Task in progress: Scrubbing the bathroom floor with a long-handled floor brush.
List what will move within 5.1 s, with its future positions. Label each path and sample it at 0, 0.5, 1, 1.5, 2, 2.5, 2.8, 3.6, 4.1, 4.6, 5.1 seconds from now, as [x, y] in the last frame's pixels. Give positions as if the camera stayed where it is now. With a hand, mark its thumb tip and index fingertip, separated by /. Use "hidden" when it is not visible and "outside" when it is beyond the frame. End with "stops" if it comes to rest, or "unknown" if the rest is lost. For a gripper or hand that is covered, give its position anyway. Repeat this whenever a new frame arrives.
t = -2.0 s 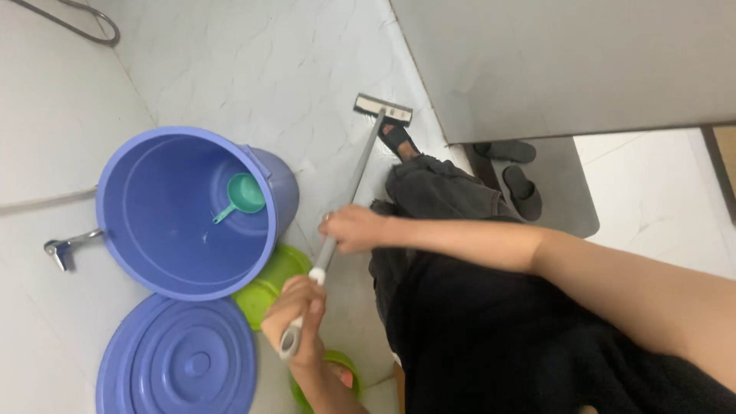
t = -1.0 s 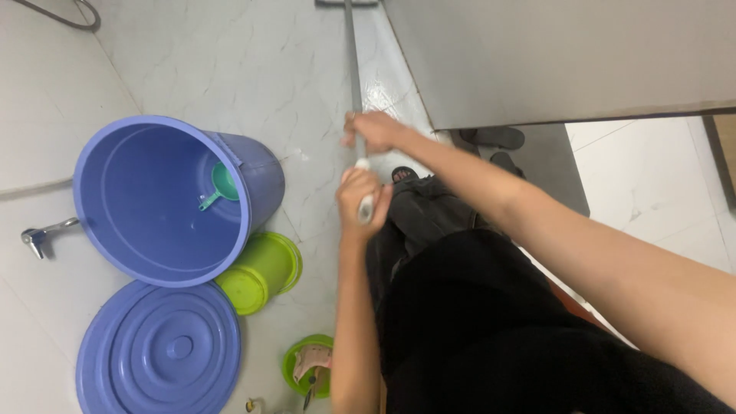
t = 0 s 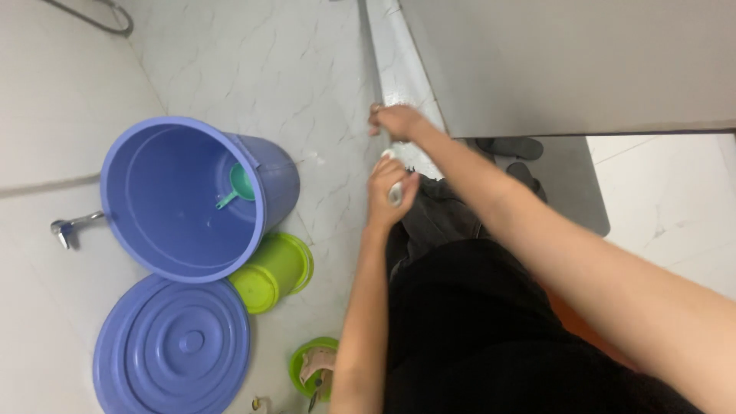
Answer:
long-handled floor brush: [375, 86] [379, 161] [385, 246] [367, 152] [356, 192] [352, 204] [359, 123] [384, 230] [404, 128] [400, 244] [342, 276]
left hand: [416, 175]/[400, 187] [393, 278]/[367, 290] outside [414, 266]/[405, 276] [382, 309]/[375, 316] [354, 339]/[359, 337] [383, 208]/[373, 220] [364, 388]/[365, 395] [453, 228]/[434, 240] [373, 367]/[354, 372] outside
right hand: [384, 132]/[374, 128] [362, 222]/[363, 212] [388, 317]/[374, 313] [383, 209]/[376, 204] [369, 242]/[363, 236] [361, 269]/[360, 262] [361, 164]/[360, 157] [376, 299]/[373, 289] [400, 173]/[410, 161] [360, 280]/[381, 268] [358, 320]/[352, 312]

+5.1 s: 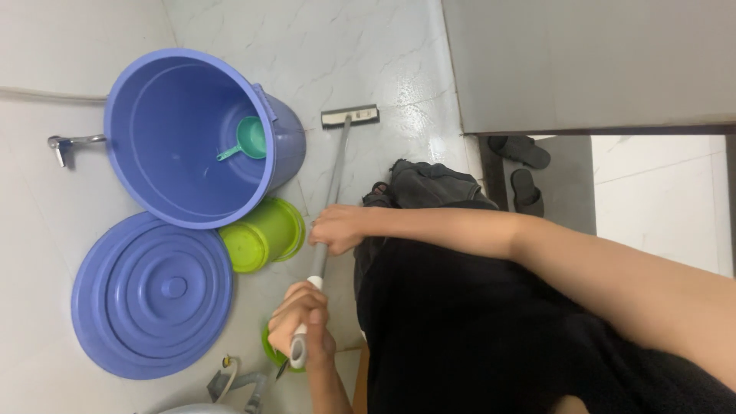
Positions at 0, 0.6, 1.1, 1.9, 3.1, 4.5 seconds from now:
long-handled floor brush: [333, 195] [316, 51] [325, 91] [349, 6] [329, 140] [348, 171]
left hand: [328, 306]/[322, 321] [306, 117]/[310, 131] [319, 190]/[319, 193] [359, 49]/[355, 59] [335, 225]/[338, 226] [323, 309]/[321, 317]
right hand: [333, 252]/[329, 244] [374, 145]/[354, 104] [345, 157]/[315, 119] [409, 101]/[412, 53] [352, 192]/[333, 186] [351, 235]/[352, 217]

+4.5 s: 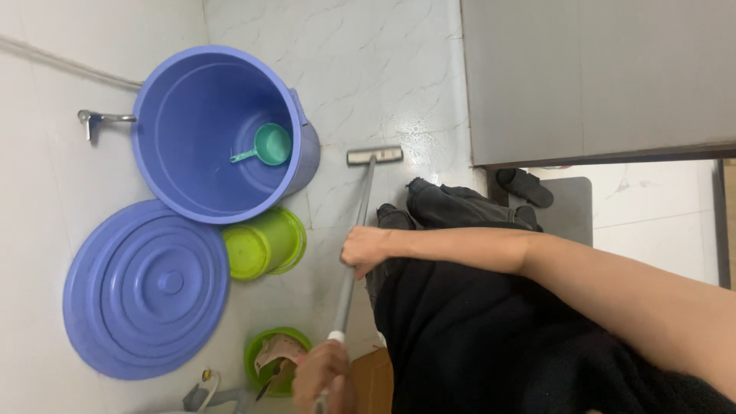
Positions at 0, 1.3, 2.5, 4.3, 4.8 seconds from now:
long-handled floor brush: [361, 219] [360, 185] [375, 186] hidden hidden
large blue plastic bucket: [224, 135] [224, 135] [224, 135] [187, 152] [282, 109]
left hand: [342, 372]/[338, 378] [315, 272]/[300, 284] [377, 296]/[372, 303] unknown
right hand: [358, 279]/[359, 260] [348, 217]/[369, 201] [373, 221]/[363, 215] [303, 171]/[304, 150] [385, 159]/[391, 145]

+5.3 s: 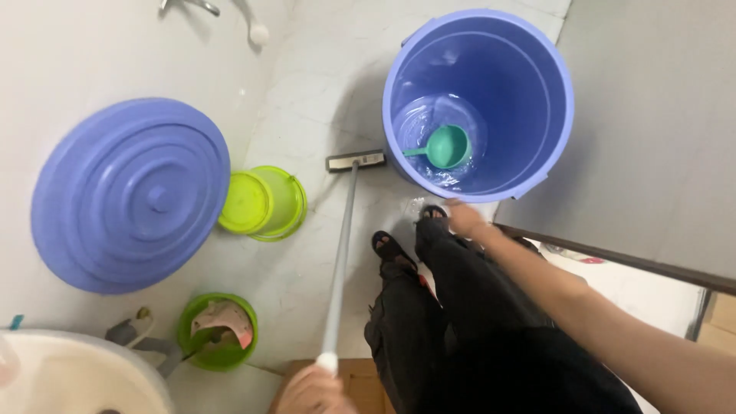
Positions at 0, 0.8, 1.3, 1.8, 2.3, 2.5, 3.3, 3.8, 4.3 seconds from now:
long-handled floor brush: [344, 247] [334, 173] [365, 52] [370, 33] [299, 163] [269, 194] [296, 74] [258, 149] [270, 62]
left hand: [338, 395]/[335, 401] [328, 270]/[325, 281] [360, 121]/[356, 132] [366, 99]/[364, 101] [240, 277]/[242, 289] [198, 348]/[197, 360] [283, 154]/[282, 154] [201, 249]/[208, 260] [253, 124]/[255, 127]
right hand: [448, 222]/[444, 207] [314, 242]/[324, 229] [345, 121]/[350, 112] [357, 104]/[360, 95] [278, 258]/[282, 250] [237, 298]/[242, 288] [297, 147]/[295, 143] [253, 239]/[251, 234] [270, 124]/[276, 119]

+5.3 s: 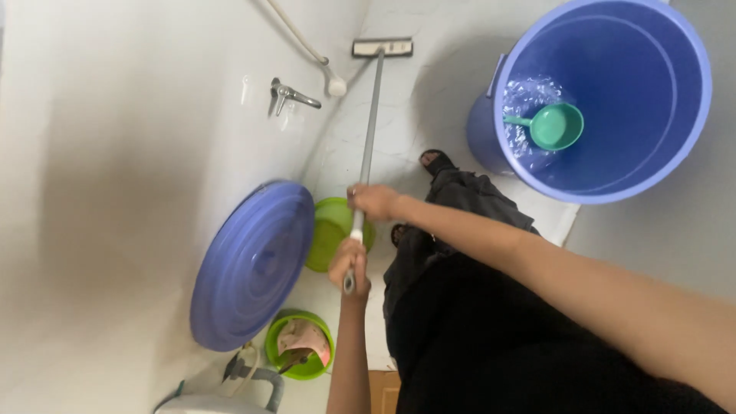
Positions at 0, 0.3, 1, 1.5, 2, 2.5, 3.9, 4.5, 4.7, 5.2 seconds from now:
long-handled floor brush: [369, 144] [390, 67] [378, 97] [377, 185] [356, 165] [360, 128] [383, 25] [378, 104] [367, 112] [397, 16]
left hand: [359, 253]/[359, 263] [393, 158]/[391, 165] [397, 214]/[396, 208] [372, 331]/[382, 337] [357, 308]/[367, 318] [381, 279]/[386, 277] [397, 112]/[396, 108] [408, 232]/[410, 233] [382, 246]/[392, 250] [421, 94]/[421, 93]
right hand: [365, 212]/[355, 209] [381, 139]/[380, 136] [383, 180]/[378, 176] [380, 277]/[380, 271] [368, 255]/[368, 249] [388, 216]/[382, 213] [388, 94]/[383, 93] [403, 197]/[399, 195] [387, 210]/[381, 208] [407, 81]/[405, 80]

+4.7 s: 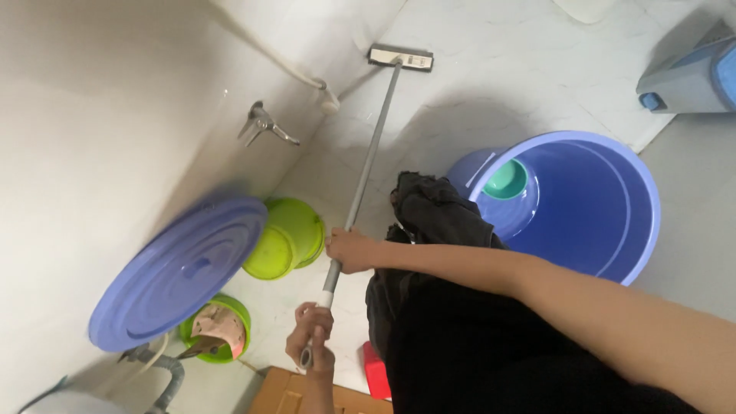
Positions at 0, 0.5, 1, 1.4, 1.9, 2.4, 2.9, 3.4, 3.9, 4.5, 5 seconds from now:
long-handled floor brush: [367, 170] [436, 97] [373, 197] [342, 231] [392, 136] [334, 247] [319, 267] [356, 155] [353, 103] [250, 243] [245, 248]
left hand: [320, 323]/[328, 328] [425, 188]/[424, 187] [354, 334]/[356, 333] [311, 393]/[313, 396] [376, 225]/[375, 224] [318, 406]/[319, 402] outside [300, 286]/[297, 283] [321, 175]/[317, 179] [156, 388]/[152, 373] [184, 329]/[200, 306]
right hand: [344, 264]/[339, 259] [418, 151]/[417, 150] [359, 265]/[353, 264] [327, 319]/[325, 315] [381, 174]/[375, 168] [329, 325]/[328, 322] [305, 344]/[307, 340] [326, 231]/[322, 226] [322, 149]/[344, 116] [216, 314]/[216, 287] [228, 301]/[222, 275]

